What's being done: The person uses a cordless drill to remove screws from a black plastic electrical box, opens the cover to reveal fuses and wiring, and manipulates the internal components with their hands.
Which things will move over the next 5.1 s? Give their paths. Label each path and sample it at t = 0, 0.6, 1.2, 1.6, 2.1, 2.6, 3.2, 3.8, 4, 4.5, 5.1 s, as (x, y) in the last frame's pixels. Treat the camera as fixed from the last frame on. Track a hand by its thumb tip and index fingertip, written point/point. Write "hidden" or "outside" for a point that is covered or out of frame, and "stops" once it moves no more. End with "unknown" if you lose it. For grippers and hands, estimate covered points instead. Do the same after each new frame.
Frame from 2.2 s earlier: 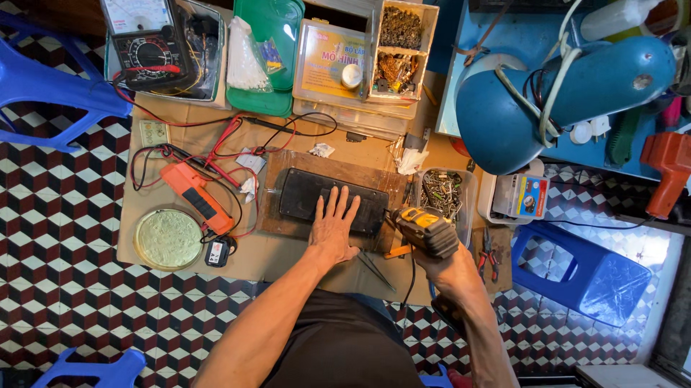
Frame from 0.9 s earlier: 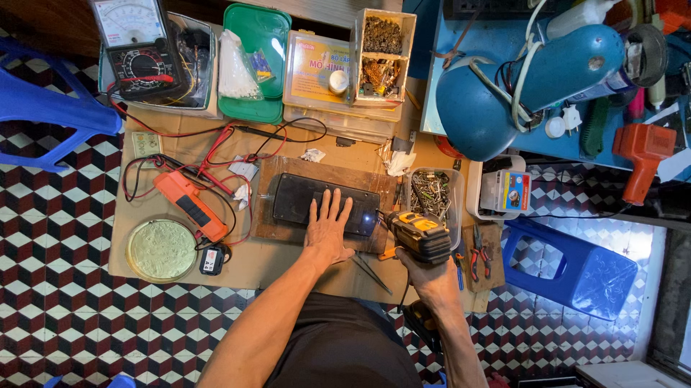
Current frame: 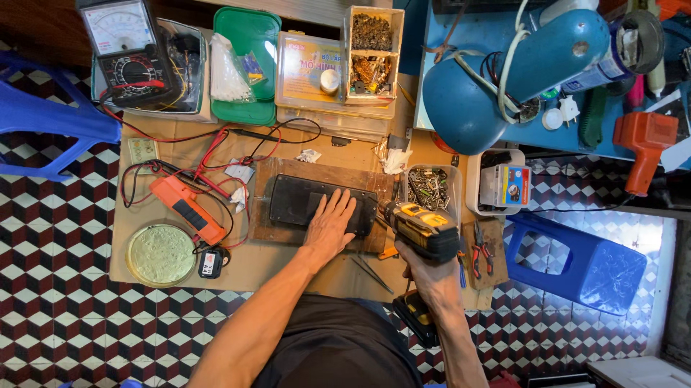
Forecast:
yellow and black cordless drill: (425, 228) (411, 207) (399, 197) (401, 198) (402, 201) (410, 208) (439, 239) (428, 233) (427, 233) (423, 233) (421, 234)
left hand: (351, 235)/(352, 199) (351, 241)/(352, 199) (352, 245)/(352, 199) (351, 246)/(352, 199) (352, 245)/(352, 198) (352, 243)/(352, 198) (362, 201)/(361, 196) (367, 215)/(364, 211) (367, 215)/(364, 209) stops
right hand: (398, 245)/(404, 244) (390, 227)/(399, 223) (382, 214)/(387, 198) (382, 217)/(389, 201) (381, 220)/(389, 205) (387, 227)/(396, 229) (410, 256)/(416, 252) (404, 247)/(410, 248) (403, 248)/(412, 247) (399, 247)/(407, 250) (398, 248)/(406, 249)

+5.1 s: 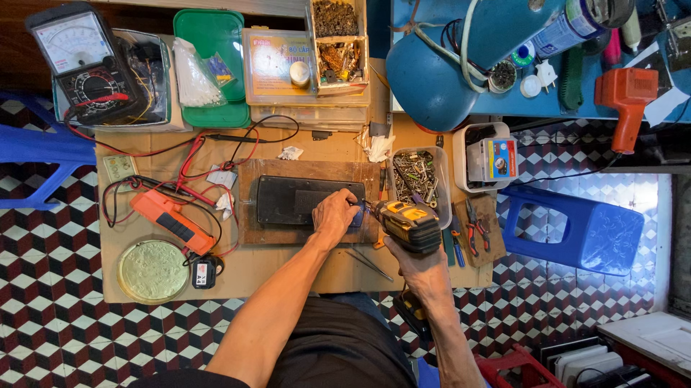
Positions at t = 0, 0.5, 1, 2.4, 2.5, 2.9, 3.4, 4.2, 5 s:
yellow and black cordless drill: (408, 224) (423, 239) (426, 257) (377, 256) (376, 253) (379, 247) (385, 252) (392, 255) (386, 254)
left hand: (358, 209)/(351, 200) (361, 201)/(362, 191) (362, 200)/(365, 196) (318, 202)/(327, 197) (318, 198)/(327, 198) (329, 204)/(333, 199) (341, 218)/(344, 213) (345, 227)/(345, 218) (336, 205)/(331, 202)
right hand: (385, 241)/(396, 241) (398, 256)/(403, 255) (402, 272)/(404, 269) (367, 269)/(380, 238) (365, 268)/(379, 244) (362, 267)/(377, 253) (366, 271)/(379, 256) (369, 274)/(379, 263) (367, 268)/(374, 260)

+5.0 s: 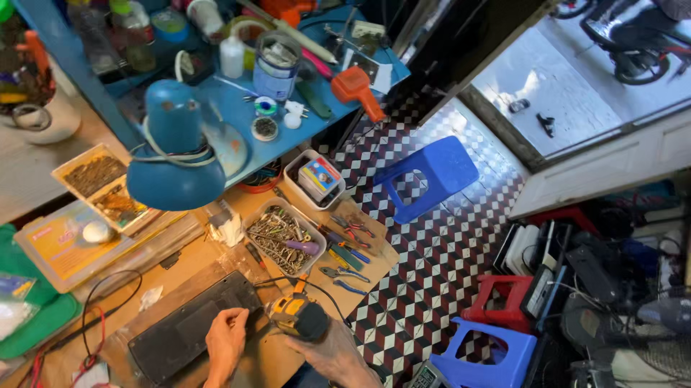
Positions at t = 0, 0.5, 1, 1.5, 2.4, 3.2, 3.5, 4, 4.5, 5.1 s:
yellow and black cordless drill: (298, 317) (310, 312) (305, 313) (280, 330) (249, 312) (194, 313) (203, 311) (204, 312) (205, 314) (225, 310)
left hand: (246, 309)/(241, 310) (207, 305)/(206, 298) (219, 292)/(231, 293) (217, 293)/(226, 305) (212, 344)/(198, 336) (237, 352)/(199, 326) (237, 349)/(198, 325) (236, 347)/(199, 322) (238, 346)/(200, 321) (228, 340)/(196, 322)
right hand: (288, 343)/(295, 330) (295, 338)/(301, 319) (290, 341)/(296, 323) (283, 378)/(281, 337) (244, 345)/(253, 329) (219, 330)/(202, 298) (208, 337)/(217, 310) (212, 337)/(218, 316) (206, 343)/(219, 318) (217, 348)/(229, 318)

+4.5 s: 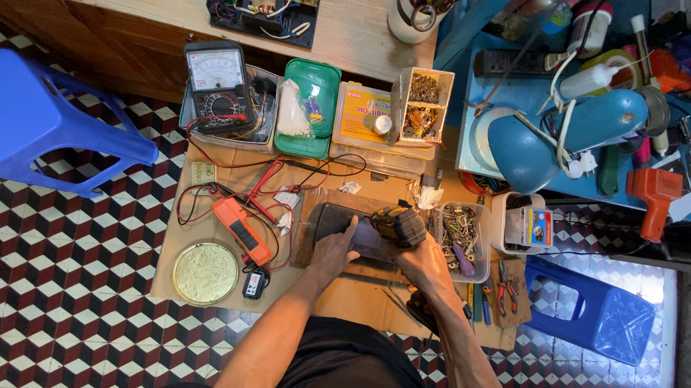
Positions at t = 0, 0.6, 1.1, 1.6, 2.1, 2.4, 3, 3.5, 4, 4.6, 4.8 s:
yellow and black cordless drill: (398, 225) (416, 238) (422, 272) (405, 274) (411, 262) (414, 259) (415, 264) (415, 264) (418, 263) (428, 271) (425, 265)
black plastic electrical box: (361, 233) (361, 233) (361, 233) (361, 233) (386, 227) stops
left hand: (357, 256)/(355, 217) (357, 247)/(354, 215) (333, 227)/(329, 230) (305, 239)/(302, 248) (340, 223)/(337, 218) (342, 224)/(339, 216) (353, 253)/(366, 231) (352, 257)/(367, 229) (352, 256)/(365, 229) (369, 253)/(372, 241) (361, 248)/(361, 238)
right hand: (386, 243)/(397, 236) (394, 255)/(406, 244) (400, 290)/(409, 289) (388, 292)/(394, 288) (401, 278)/(412, 270) (401, 276)/(409, 270) (397, 280)/(405, 268) (399, 282)/(405, 277) (400, 281)/(408, 271) (406, 285)/(414, 285) (402, 282)/(408, 287)

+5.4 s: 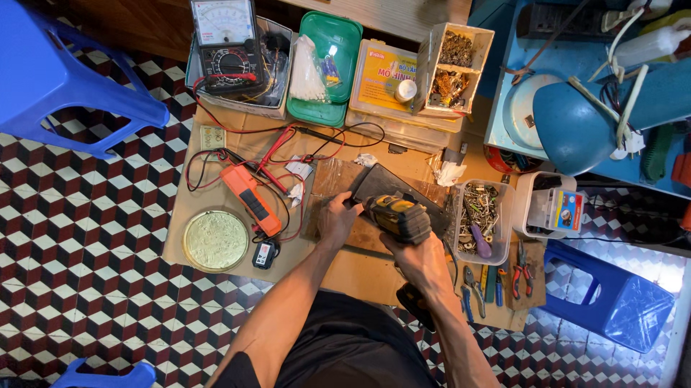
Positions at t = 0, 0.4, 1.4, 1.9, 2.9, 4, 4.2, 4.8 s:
yellow and black cordless drill: (397, 217) (370, 210) (393, 211) (394, 211) (426, 263) (417, 273) (416, 270) (416, 268)
left hand: (362, 204)/(348, 191) (345, 209)/(349, 192) (363, 205)/(350, 192) (364, 202)/(350, 189) (351, 204)/(353, 191) (358, 201)/(357, 195) (356, 198)/(352, 193) (357, 188)/(352, 183)
right hand: (381, 234)/(395, 217) (378, 227)/(383, 194) (376, 230)/(386, 222) (374, 230)/(385, 224) (398, 274)/(413, 263) (409, 283)/(425, 262) stops

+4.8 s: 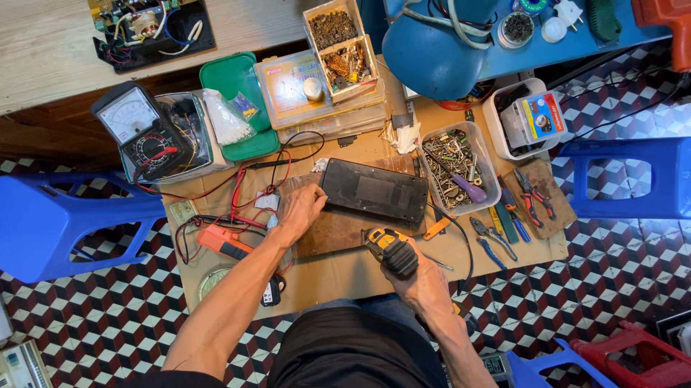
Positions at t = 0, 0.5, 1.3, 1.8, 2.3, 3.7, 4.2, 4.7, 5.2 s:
yellow and black cordless drill: (391, 250) (392, 248) (393, 246) (396, 240) (398, 241) (380, 233) (381, 235) (411, 257) (390, 254)
black plastic electrical box: (375, 191) (375, 191) (375, 188) (374, 185) (374, 186) (362, 183) (362, 183) (362, 183) (379, 186)
left hand: (325, 197)/(320, 194) (333, 187)/(336, 189) (368, 172)/(364, 162) (371, 171)/(371, 162) (366, 172)/(362, 166) (224, 286)/(223, 279) (189, 284)/(198, 278) (307, 228)/(303, 211) (349, 211)/(368, 155)
right hand: (384, 269)/(395, 240) (384, 264)/(392, 238) (389, 262)/(399, 234) (390, 255)/(399, 229) (392, 255)/(401, 231) (371, 260)/(381, 245) (369, 262)/(378, 246) (396, 283)/(395, 276) (395, 277)/(391, 273)

